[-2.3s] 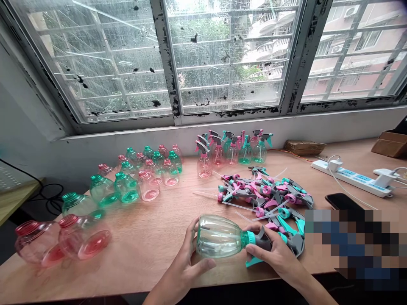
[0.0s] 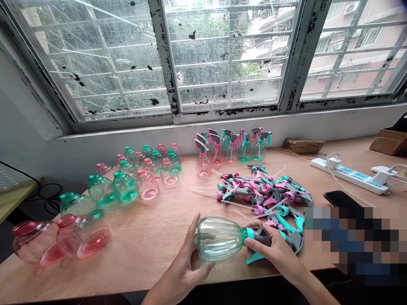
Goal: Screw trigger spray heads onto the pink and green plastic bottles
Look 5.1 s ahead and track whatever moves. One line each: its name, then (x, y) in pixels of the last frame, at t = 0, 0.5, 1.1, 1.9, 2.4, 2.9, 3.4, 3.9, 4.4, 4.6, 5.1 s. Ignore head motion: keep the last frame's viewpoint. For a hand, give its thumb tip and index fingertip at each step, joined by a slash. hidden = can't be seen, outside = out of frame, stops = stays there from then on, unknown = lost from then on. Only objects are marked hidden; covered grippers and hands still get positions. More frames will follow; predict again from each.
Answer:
left hand: (212, 259)/(198, 215) (207, 252)/(199, 217) (213, 259)/(198, 215) (213, 260)/(196, 215) (213, 259)/(197, 215) (214, 262)/(200, 216) (213, 259)/(197, 215) (215, 259)/(199, 214) (214, 258)/(200, 213) (214, 257)/(203, 215) (217, 256)/(208, 221)

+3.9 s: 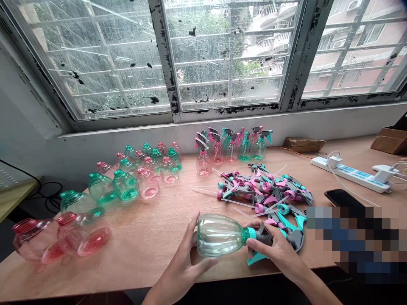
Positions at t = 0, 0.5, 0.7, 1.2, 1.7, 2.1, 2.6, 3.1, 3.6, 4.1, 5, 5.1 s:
left hand: (215, 257)/(199, 213) (214, 256)/(200, 212) (214, 255)/(203, 214) (217, 254)/(208, 219) (215, 263)/(194, 213) stops

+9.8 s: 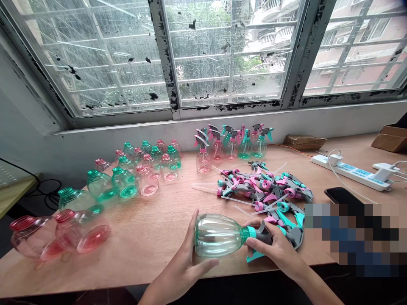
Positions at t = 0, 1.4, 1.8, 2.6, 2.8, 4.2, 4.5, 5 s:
left hand: (214, 260)/(195, 211) (212, 255)/(194, 211) (214, 260)/(198, 212) (217, 261)/(213, 222) (215, 265)/(208, 218) (207, 267)/(199, 216) (208, 266)/(195, 212) (203, 257)/(196, 213)

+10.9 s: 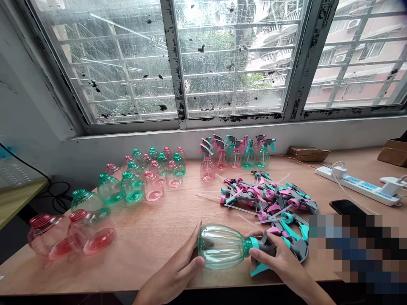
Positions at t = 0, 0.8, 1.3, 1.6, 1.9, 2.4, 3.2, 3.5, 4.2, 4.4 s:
left hand: (202, 256)/(201, 224) (209, 275)/(202, 223) (210, 276)/(198, 220) (207, 271)/(199, 222) (210, 278)/(195, 218) (208, 269)/(199, 219) (208, 274)/(201, 223) (210, 277)/(199, 220) (210, 280)/(200, 219) (210, 280)/(202, 224)

